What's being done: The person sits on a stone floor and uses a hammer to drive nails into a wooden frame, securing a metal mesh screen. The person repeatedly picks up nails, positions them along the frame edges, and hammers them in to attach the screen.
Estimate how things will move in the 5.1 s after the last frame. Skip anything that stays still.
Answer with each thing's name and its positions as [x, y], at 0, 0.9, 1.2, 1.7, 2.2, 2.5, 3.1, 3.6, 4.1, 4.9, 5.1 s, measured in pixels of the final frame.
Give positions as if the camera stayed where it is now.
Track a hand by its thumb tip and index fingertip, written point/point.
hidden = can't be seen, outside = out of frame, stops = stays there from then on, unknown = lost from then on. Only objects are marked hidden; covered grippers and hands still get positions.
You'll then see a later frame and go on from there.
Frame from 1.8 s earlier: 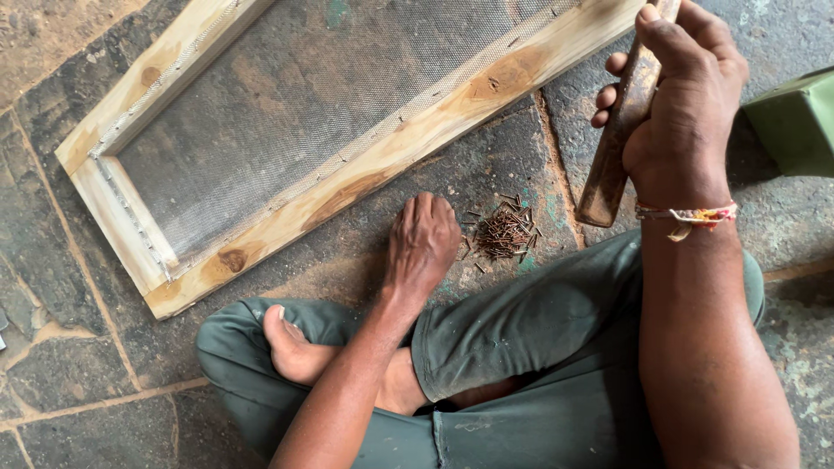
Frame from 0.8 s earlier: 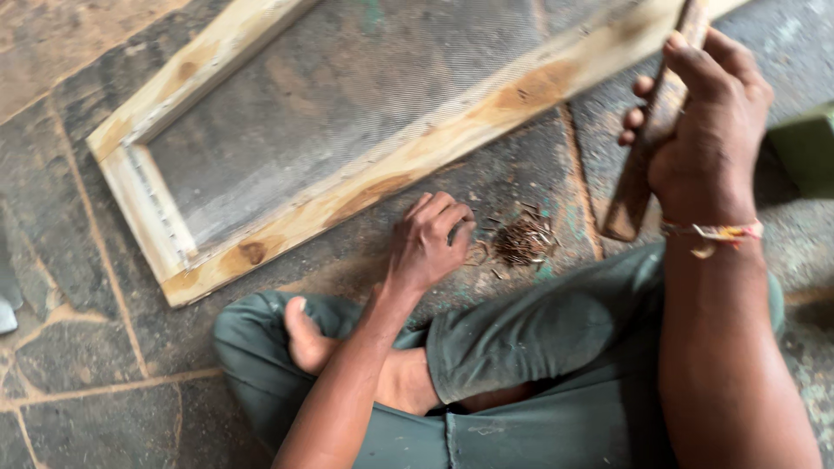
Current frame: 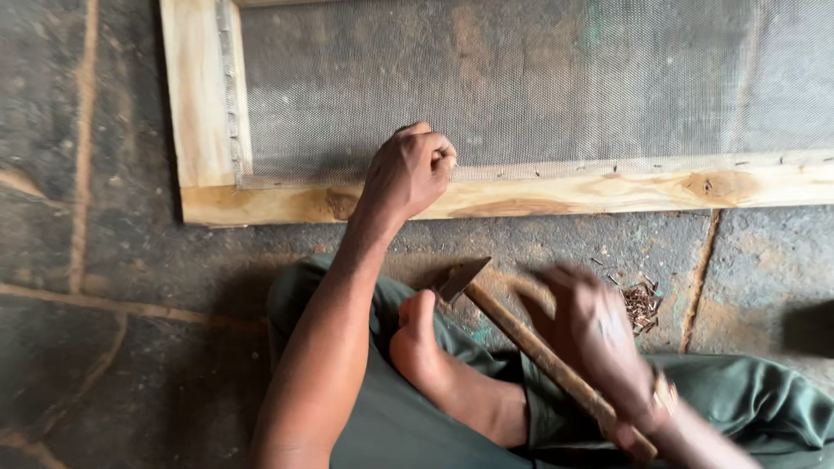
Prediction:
small nail: [451, 164] [465, 167] [466, 167] [468, 169] [469, 170] [469, 169] [466, 170] [459, 165] hidden hidden hidden
left hand: [445, 159]/[444, 163] [447, 156]/[447, 162] [447, 158]/[446, 163] [447, 157]/[451, 161] [448, 166]/[460, 163] [454, 167]/[451, 169] [459, 171]/[452, 165] [451, 171]/[455, 160] [448, 168]/[453, 161] stops
right hand: [513, 292]/[524, 265] [479, 178]/[485, 182] [479, 182]/[482, 182] [481, 180]/[485, 185] [482, 184]/[488, 191] [482, 184]/[488, 191] [484, 180]/[473, 173] [478, 182]/[480, 182] [477, 187]/[478, 183] stops

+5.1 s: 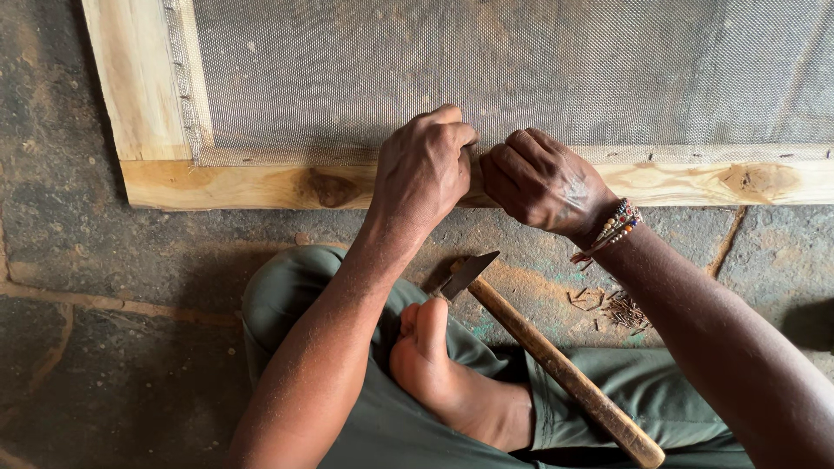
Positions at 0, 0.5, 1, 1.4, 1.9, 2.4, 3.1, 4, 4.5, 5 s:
wooden-handled hammer: [547, 354] [547, 354] [540, 347] [611, 251] [602, 255] [639, 252] [607, 226] [647, 204] [642, 229] [579, 243]
left hand: [451, 143]/[466, 135] [458, 151]/[465, 141] [475, 153]/[470, 148] [470, 154]/[469, 148] [464, 157]/[465, 156] [406, 80]/[375, 37] [418, 73]/[373, 26] [418, 78]/[381, 35] stops
right hand: [490, 178]/[489, 168] [489, 175]/[488, 165] [509, 350]/[510, 321] [583, 255]/[602, 202] [565, 232]/[568, 181] [597, 237]/[619, 187] [586, 214]/[587, 181] [580, 170]/[552, 126] [578, 205]/[528, 164] [561, 234]/[552, 199]

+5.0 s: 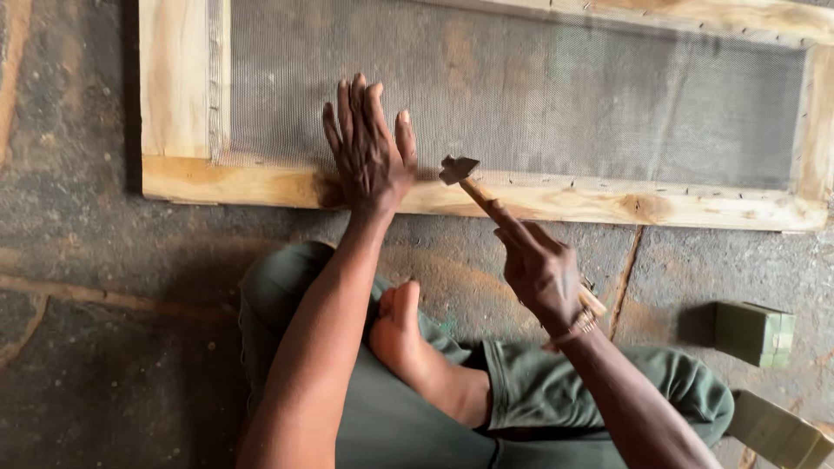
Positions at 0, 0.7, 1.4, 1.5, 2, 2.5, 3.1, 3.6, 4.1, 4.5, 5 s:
wooden-handled hammer: [519, 234] [511, 287] [455, 310] [448, 309] [473, 317] [496, 301] [493, 298] [503, 191] [482, 144] [488, 139] [497, 172]
small nail: hidden hidden hidden [545, 270] [549, 257] [342, 143] [357, 152] [367, 157] [371, 155] stops
left hand: [401, 114]/[374, 83] [402, 115]/[380, 87] [538, 256]/[546, 262] [537, 254]/[545, 262] [548, 257]/[545, 252] [343, 141]/[336, 139] [365, 156]/[361, 159] [371, 162]/[367, 161] [374, 160]/[364, 168] [373, 164]/[365, 167] [374, 165]/[370, 153]
right hand: [506, 234]/[499, 203] [499, 286]/[487, 255] [432, 306]/[426, 288] [426, 306]/[420, 290] [443, 306]/[449, 300] [457, 302]/[455, 272] [461, 301]/[459, 270] [474, 187]/[472, 156] [442, 146]/[432, 119] [443, 135]/[432, 115] [462, 160]/[461, 132]

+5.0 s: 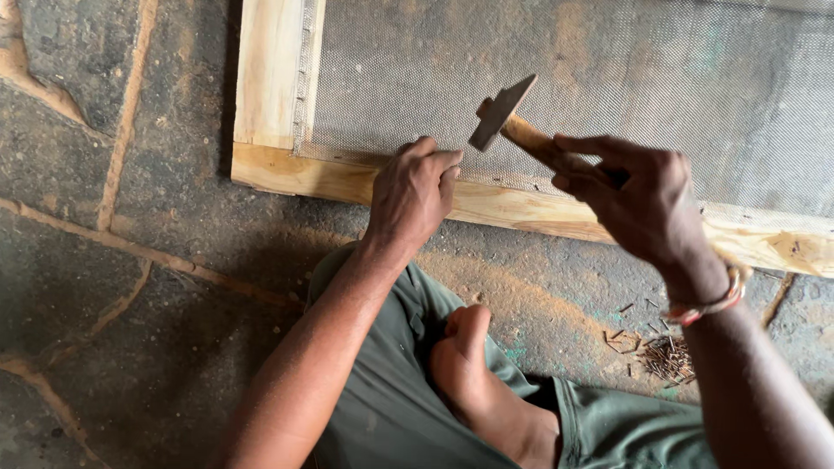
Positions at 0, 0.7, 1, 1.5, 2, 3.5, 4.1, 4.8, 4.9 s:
wooden-handled hammer: [606, 193] [577, 222] [577, 218] [586, 240] [577, 228] [582, 179] [564, 224] [544, 233] [555, 233]
small nail: [460, 160] [456, 164] [456, 167] hidden hidden hidden hidden [445, 171] [445, 171]
left hand: [455, 169]/[453, 155] [451, 171]/[447, 170] [450, 171]/[445, 175] [403, 137]/[391, 121] [268, 78]/[217, 56] [278, 75]/[224, 51] [287, 78]/[228, 55] [276, 76]/[218, 56] [279, 72]/[232, 53]
right hand: [563, 174]/[565, 141] [534, 204]/[543, 168] [534, 201]/[539, 170] [541, 217]/[550, 179] [537, 216]/[530, 181] [549, 165]/[551, 133] [535, 207]/[532, 177] [539, 223]/[534, 205] [532, 225]/[527, 198]

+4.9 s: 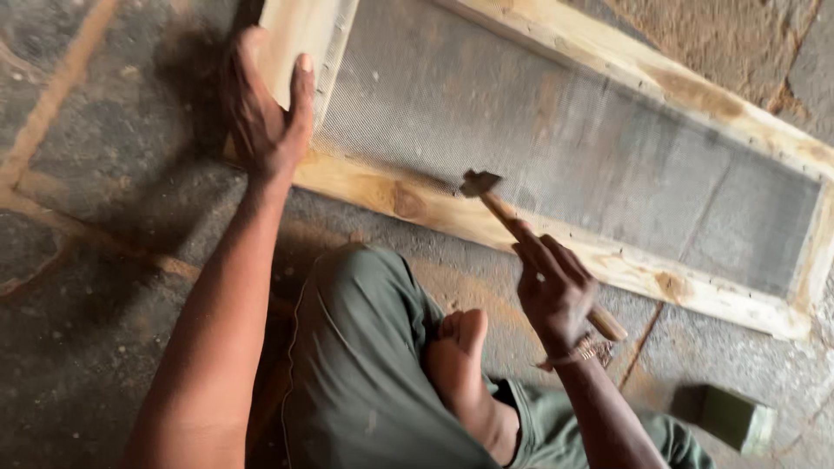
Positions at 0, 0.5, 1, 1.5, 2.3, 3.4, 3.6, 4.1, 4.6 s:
wooden-handled hammer: [543, 257] [530, 344] [513, 385] [513, 385] [513, 385] [513, 385] [513, 385] [513, 385] [506, 361]
wooden frame with mesh screen: [602, 156] [600, 157] [652, 198] [669, 191] [730, 232] [679, 193] stops
small nail: hidden hidden hidden [612, 356] [605, 363] hidden hidden hidden [485, 188]
left hand: [306, 66]/[257, 34] [289, 54]/[246, 32] [393, 104]/[361, 79] [597, 175]/[581, 119] [520, 153]/[482, 98] [511, 183]/[502, 156] [527, 268]/[534, 246] [522, 237]/[529, 229] [487, 188]/[482, 187]
right hand: [521, 249]/[523, 226] [525, 338]/[525, 308] [582, 366]/[578, 352] [612, 359]/[617, 351] [610, 364]/[611, 357] [604, 357]/[608, 345] [598, 346]/[588, 341] [539, 321]/[540, 309] [496, 377]/[503, 349]

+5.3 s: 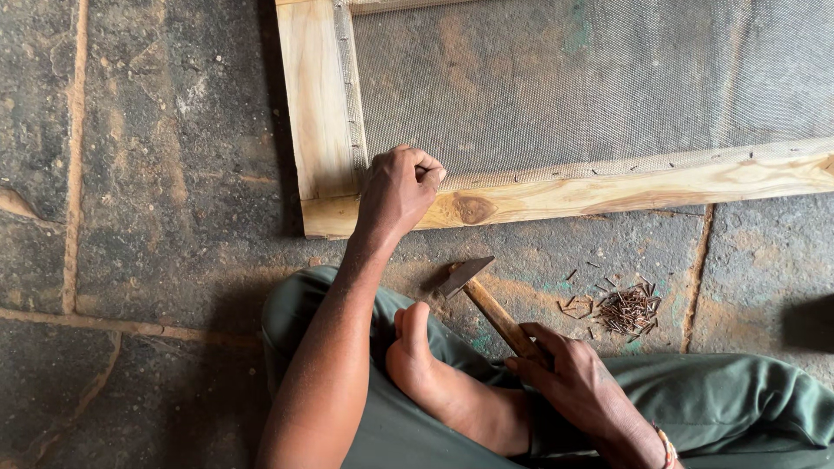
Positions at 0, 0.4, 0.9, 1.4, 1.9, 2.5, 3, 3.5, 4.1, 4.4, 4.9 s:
wooden-handled hammer: [521, 344] [539, 336] [564, 177] [569, 149] [576, 175] [581, 232] [548, 244] [561, 247] [524, 246] [526, 248] [520, 250]
left hand: [441, 173]/[436, 176] [443, 173]/[438, 177] [446, 174]/[438, 178] [444, 177]/[439, 185] [441, 180]/[434, 175] [440, 180]/[436, 181] [435, 180]/[432, 184] [399, 165]/[386, 143] [321, 100]/[259, 72] [320, 100]/[259, 74] [320, 102]/[267, 78]
right hand: [508, 363]/[521, 329] [525, 350]/[531, 320] [542, 187]/[537, 148] [542, 158]/[530, 132] [546, 183]/[538, 147] [554, 238]/[560, 192] [527, 237]/[525, 208] [536, 241]/[538, 212] [516, 243]/[512, 220] [514, 246]/[511, 219] [521, 241]/[514, 231]

